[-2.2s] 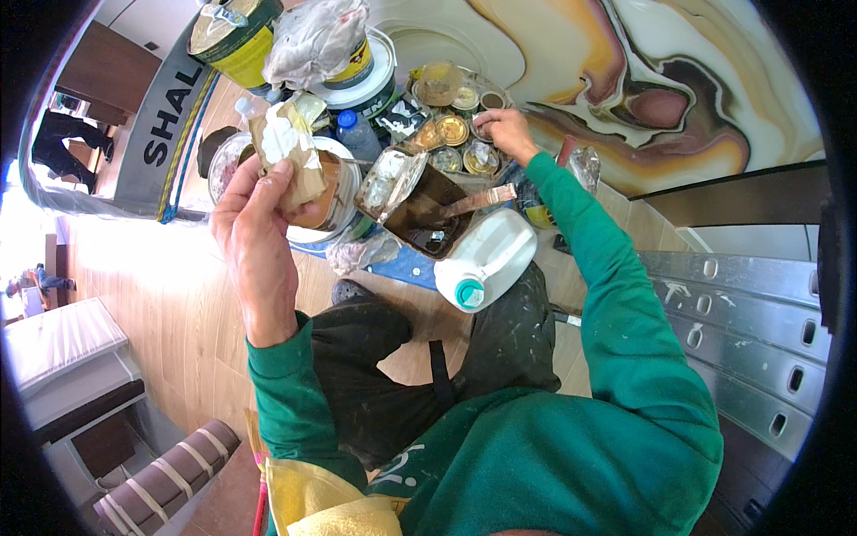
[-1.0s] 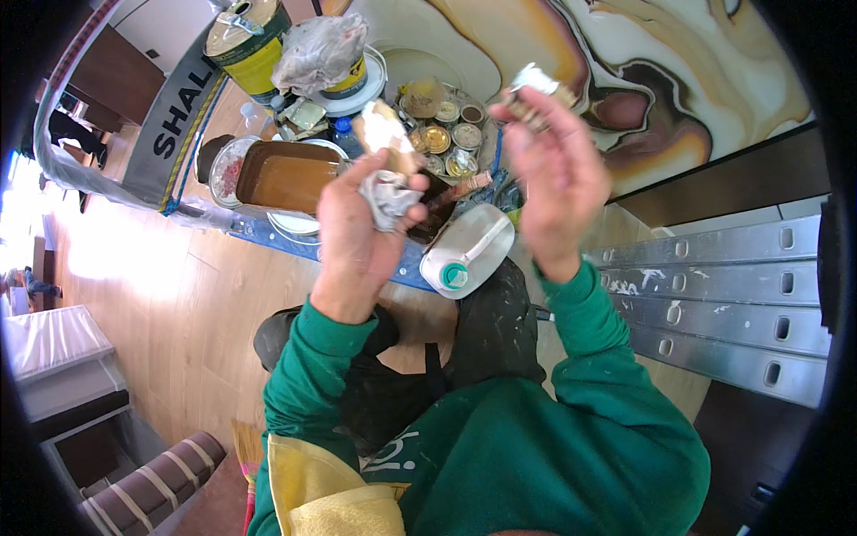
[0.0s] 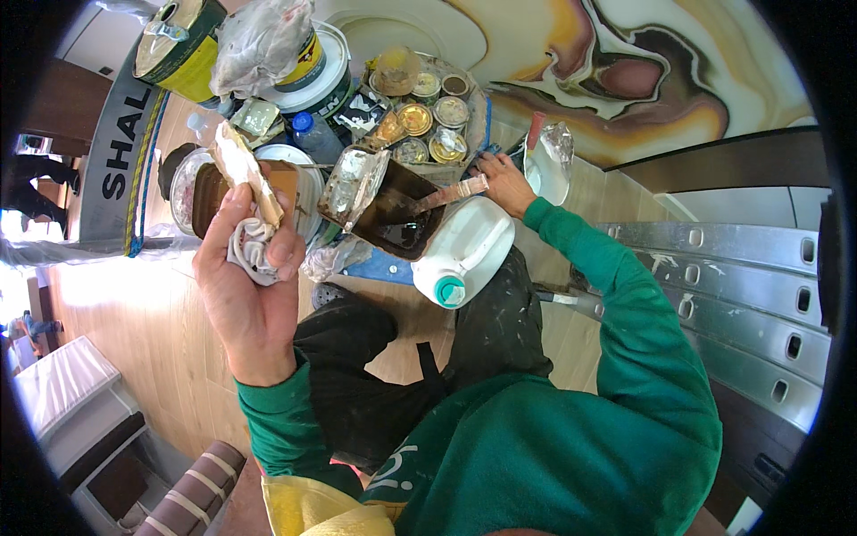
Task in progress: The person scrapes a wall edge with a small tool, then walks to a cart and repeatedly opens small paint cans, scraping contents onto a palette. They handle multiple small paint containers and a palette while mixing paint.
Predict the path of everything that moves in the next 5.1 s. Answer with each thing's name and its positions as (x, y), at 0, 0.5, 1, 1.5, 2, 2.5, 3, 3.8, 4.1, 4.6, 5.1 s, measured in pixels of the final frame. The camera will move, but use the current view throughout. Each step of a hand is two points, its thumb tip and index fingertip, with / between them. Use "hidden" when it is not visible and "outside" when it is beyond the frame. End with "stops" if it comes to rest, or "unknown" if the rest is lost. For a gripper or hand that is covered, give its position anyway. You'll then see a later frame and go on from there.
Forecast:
cardboard palette with white putty: (246, 170) (234, 181) (229, 181) (243, 176) (231, 186) stops
crumpled white rag: (254, 249) (247, 259) (244, 259) (253, 254) (242, 263) stops
small scraper: hidden hidden hidden (521, 113) hidden hidden hidden hidden hidden (524, 111) (504, 125)
plastic-wrapped tool: hidden hidden (509, 160) (478, 118) (461, 114) (460, 114) (459, 114) (456, 117) (460, 112) (491, 116) (465, 136)
left hand: (232, 190)/(257, 170) (226, 201)/(250, 175) (224, 204)/(249, 173) (231, 196)/(252, 180) (219, 205)/(243, 177) stops
right hand: (486, 185)/(475, 171) (502, 197)/(496, 186) (520, 194)/(517, 181) (508, 139)/(515, 127) (488, 132)/(497, 122) (488, 132)/(497, 123) (486, 128)/(496, 123) (481, 133)/(494, 134) (489, 128)/(501, 125) (515, 134)/(527, 132) (495, 152)/(503, 144)

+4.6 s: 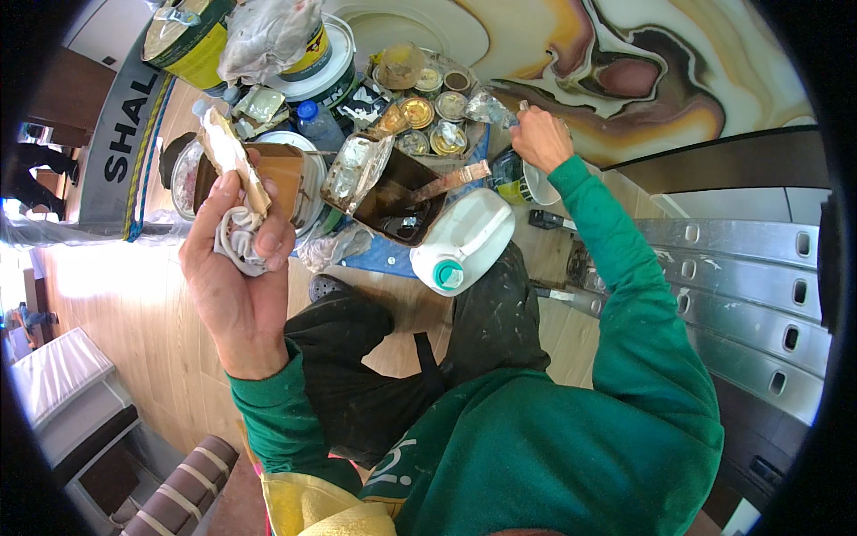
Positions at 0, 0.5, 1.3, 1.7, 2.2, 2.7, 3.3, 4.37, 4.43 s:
cardboard palette with white putty: (233, 159) (236, 160) (253, 151) (261, 147) (259, 146) (255, 146) (248, 154) (238, 171) (237, 171)
crumpled white rag: (241, 240) (241, 239) (255, 226) (261, 219) (259, 224) (254, 227) (253, 238) (243, 246) (242, 247)
small scraper: (524, 107) (504, 120) (487, 132) (496, 128) (508, 124) (520, 119) (530, 172) hidden hidden
plastic-wrapped tool: (491, 111) (466, 129) (455, 137) (456, 138) (457, 138) (481, 121) (503, 140) (448, 76) (448, 76)
right hand: (515, 130)/(527, 128) (495, 147)/(503, 139) (486, 158)/(493, 149) (485, 158)/(497, 157) (483, 149)/(495, 146) (505, 142)/(514, 139) (511, 171)/(515, 173) (434, 130)/(430, 113) (426, 133)/(420, 115)

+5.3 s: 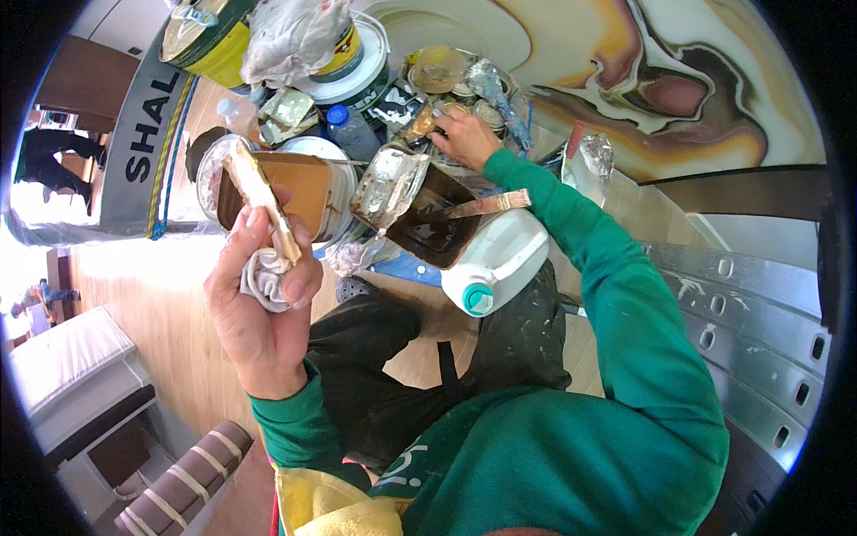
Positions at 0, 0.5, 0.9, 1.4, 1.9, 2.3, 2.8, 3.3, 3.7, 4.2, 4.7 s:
cardboard palette with white putty: (260, 198) (259, 199) (260, 198) (264, 195) (283, 168) (287, 186) (296, 180) stops
crumpled white rag: (266, 279) (265, 279) (266, 279) (269, 274) (295, 238) (295, 262) (300, 257) stops
gold can lid with red underside: (443, 118) (449, 117) (453, 118) (453, 118) (453, 118) (453, 118) (452, 117) (452, 118) (453, 119) (453, 118) (474, 135)
left hand: (245, 213)/(280, 188) (242, 216)/(277, 191) (245, 213)/(279, 189) (250, 210)/(281, 187) (281, 190)/(292, 178) (286, 209)/(296, 193) (291, 201)/(303, 186) (295, 203)/(298, 193) (288, 200)/(297, 186) stops
right hand: (433, 137)/(441, 128) (449, 125)/(449, 113) (450, 82)/(449, 73) (468, 80)/(462, 67) (490, 116)/(481, 93) (486, 111)/(477, 112) (461, 113)/(453, 104) (461, 115)/(446, 102) (460, 114)/(447, 101) (458, 111)/(451, 100) (493, 141)/(493, 135)

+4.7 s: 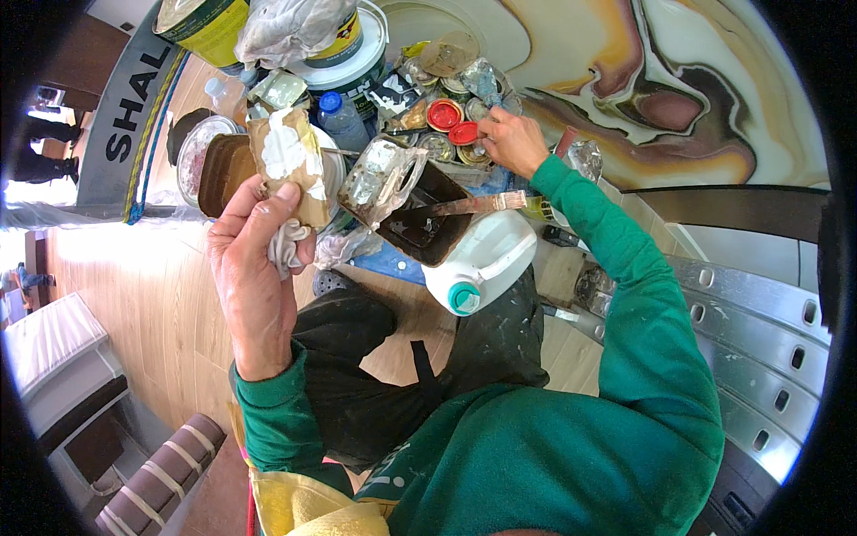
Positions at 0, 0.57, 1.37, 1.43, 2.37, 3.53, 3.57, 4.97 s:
cardboard palette with white putty: (289, 162) (289, 168) (290, 168) (290, 168) (289, 169) (299, 164) (301, 163) (426, 206)
small scraper: hidden (482, 111) (466, 124) (466, 124) (464, 123) (475, 131) (477, 127) (486, 165)
left hand: (286, 188)/(294, 172) (284, 192)/(291, 176) (282, 191)/(291, 174) (283, 192)/(291, 173) (284, 193)/(292, 175) (290, 187)/(300, 175) (291, 187)/(300, 175) (410, 224)/(419, 204)
right hand: (484, 140)/(484, 134) (486, 120)/(477, 110) (476, 125)/(466, 115) (475, 125)/(465, 116) (473, 127)/(466, 119) (480, 130)/(471, 120) (482, 128)/(475, 117) (497, 169)/(488, 144)

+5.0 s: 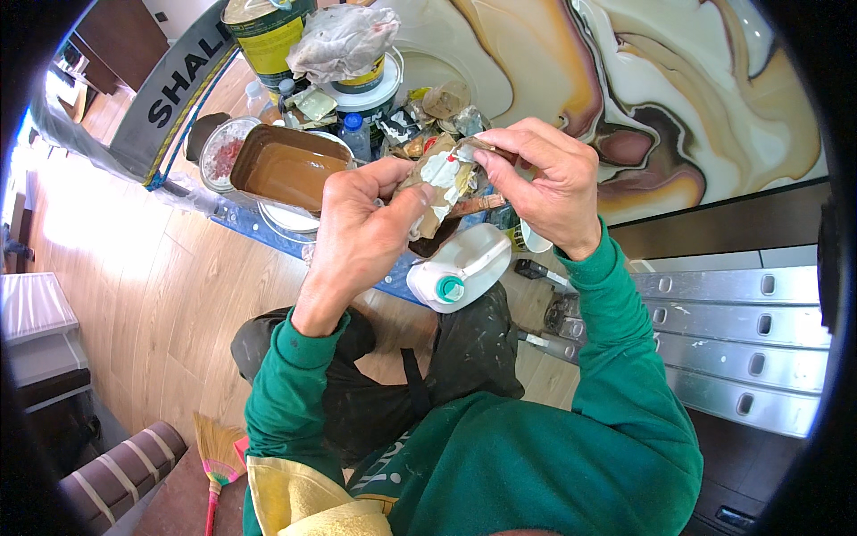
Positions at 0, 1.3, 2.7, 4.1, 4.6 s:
cardboard palette with white putty: (439, 180) (414, 168) (409, 180) (372, 154) (361, 156)
small scraper: (482, 151) (473, 161) (457, 184) hidden hidden
left hand: (429, 187)/(433, 181) (399, 177)/(407, 181) (384, 184)/(391, 179) (338, 169)/(343, 165) (348, 158)/(360, 154)
right hand: (488, 155)/(484, 137) (506, 168)/(492, 152) (486, 196)/(473, 177) (480, 184)/(486, 187) (469, 175)/(470, 182)

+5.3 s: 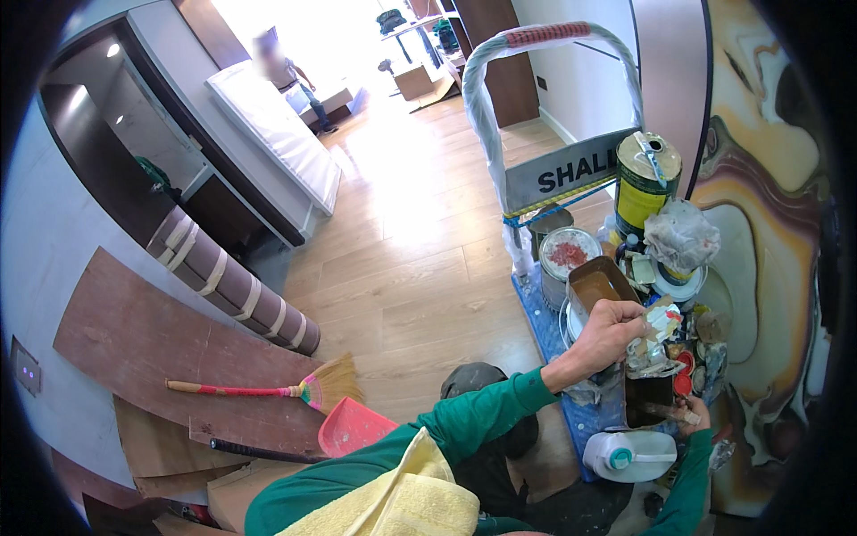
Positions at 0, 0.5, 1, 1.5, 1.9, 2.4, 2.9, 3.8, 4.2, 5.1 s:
gold can lid with red underside: (683, 385) (684, 384) (687, 379) (687, 378) (687, 366) stops
left hand: (648, 325)/(653, 330) (649, 325)/(652, 330) (637, 325)/(641, 321) (640, 314)/(640, 310) (640, 315)/(641, 312) (635, 314)/(636, 309) (636, 315)/(636, 310) (643, 316)/(644, 312) stops
right hand: (686, 395)/(685, 396) (689, 397)/(687, 396) (683, 394)/(681, 393) (682, 389)/(680, 392) (689, 372)/(686, 379) (691, 354)/(687, 358) (687, 376)/(680, 363) (673, 401)/(675, 406) (687, 373)/(688, 377) (686, 368)/(688, 371)

